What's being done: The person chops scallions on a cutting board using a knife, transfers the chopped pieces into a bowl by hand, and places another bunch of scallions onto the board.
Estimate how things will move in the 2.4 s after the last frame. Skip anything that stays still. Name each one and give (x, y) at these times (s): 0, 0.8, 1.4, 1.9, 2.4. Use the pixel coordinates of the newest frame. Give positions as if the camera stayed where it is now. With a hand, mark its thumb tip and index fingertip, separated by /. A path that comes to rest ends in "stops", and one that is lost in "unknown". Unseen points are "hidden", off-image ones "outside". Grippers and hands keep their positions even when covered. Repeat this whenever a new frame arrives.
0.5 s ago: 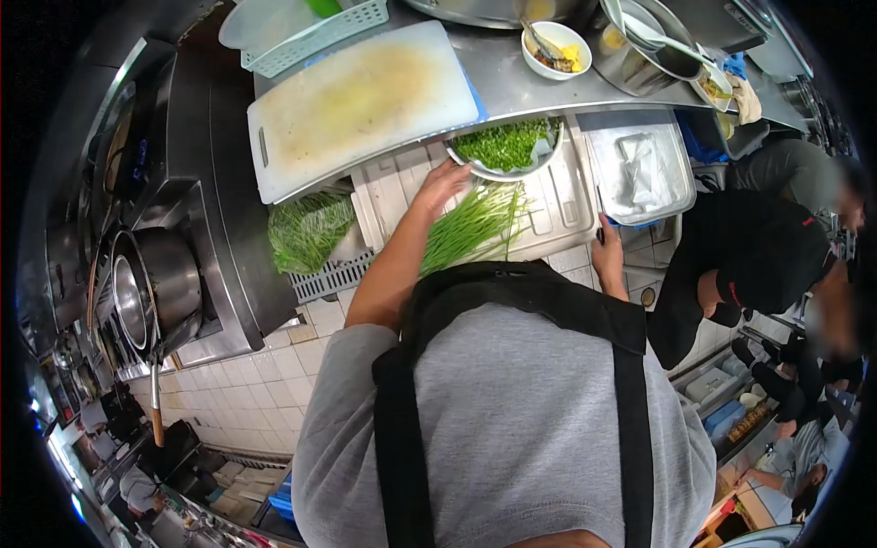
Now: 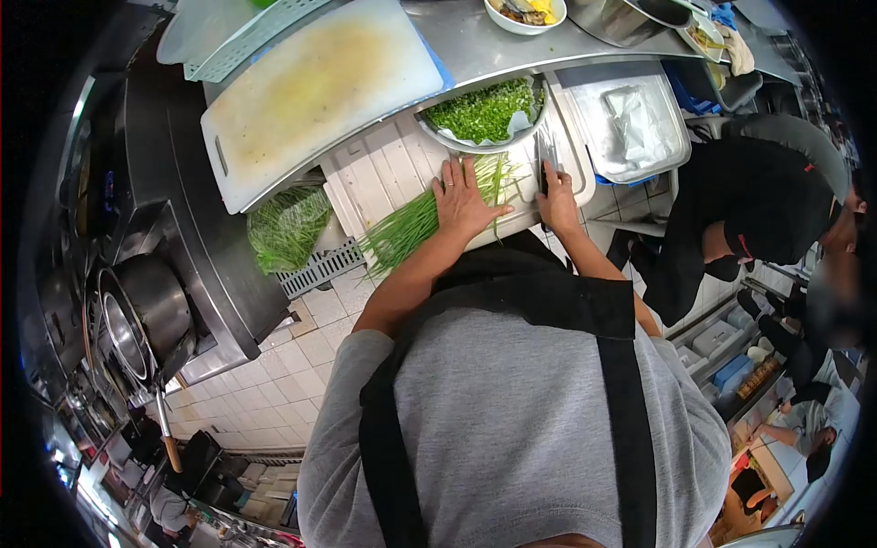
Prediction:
bunch of whole scallions: (432, 212) (423, 229) (203, 138) (252, 119) (236, 125)
left hand: (506, 209)/(464, 157) (447, 224)/(450, 206) (229, 132)/(231, 82) (280, 125)/(264, 73) (267, 139)/(244, 84)
right hand: (541, 195)/(548, 162) (540, 198)/(552, 170) (527, 189)/(549, 162) (495, 190)/(497, 185) (366, 124)/(368, 117)

